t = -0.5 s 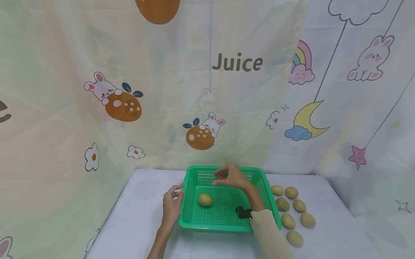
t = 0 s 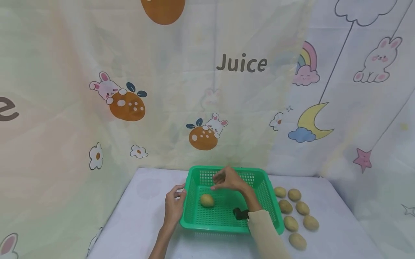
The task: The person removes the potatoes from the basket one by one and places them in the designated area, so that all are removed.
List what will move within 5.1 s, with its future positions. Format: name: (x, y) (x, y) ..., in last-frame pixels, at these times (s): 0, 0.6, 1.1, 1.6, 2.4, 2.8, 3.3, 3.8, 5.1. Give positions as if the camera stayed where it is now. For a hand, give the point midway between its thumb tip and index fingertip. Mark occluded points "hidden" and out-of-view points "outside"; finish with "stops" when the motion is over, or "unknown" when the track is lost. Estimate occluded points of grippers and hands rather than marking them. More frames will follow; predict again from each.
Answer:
yellow potato: (207, 200) (207, 200) (207, 200) (207, 200) (207, 201) (206, 202) (208, 201) (209, 199) (216, 191)
right hand: (213, 185) (211, 193) (211, 199) (210, 201) (210, 203) (209, 205) (210, 204) (211, 202) (217, 194)

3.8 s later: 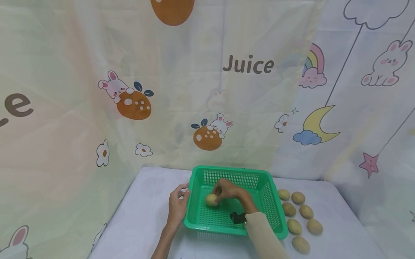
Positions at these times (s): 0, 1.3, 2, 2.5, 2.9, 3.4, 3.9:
yellow potato: (212, 199) (220, 192) (226, 190) (233, 190) (237, 190) (241, 193) (243, 196)
right hand: (215, 202) (221, 195) (226, 194) (234, 192) (239, 192) (243, 194) (246, 197)

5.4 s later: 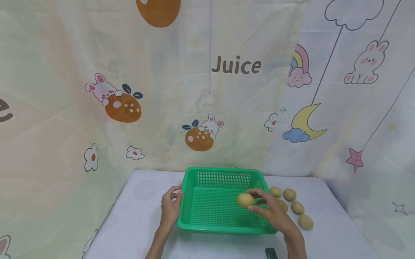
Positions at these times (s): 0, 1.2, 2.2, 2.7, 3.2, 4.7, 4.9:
yellow potato: (245, 200) (251, 203) (254, 205) (260, 205) (269, 204) (309, 230) (311, 233)
right hand: (248, 200) (253, 204) (257, 206) (264, 206) (273, 204) (314, 230) (317, 234)

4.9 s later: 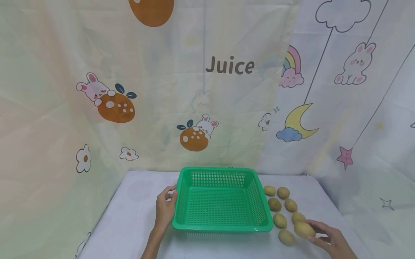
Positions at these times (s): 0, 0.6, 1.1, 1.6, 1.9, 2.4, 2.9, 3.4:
yellow potato: (304, 230) (307, 235) (308, 240) (309, 239) (309, 240) (309, 239) stops
right hand: (310, 231) (312, 235) (312, 239) (313, 239) (313, 240) (312, 238) stops

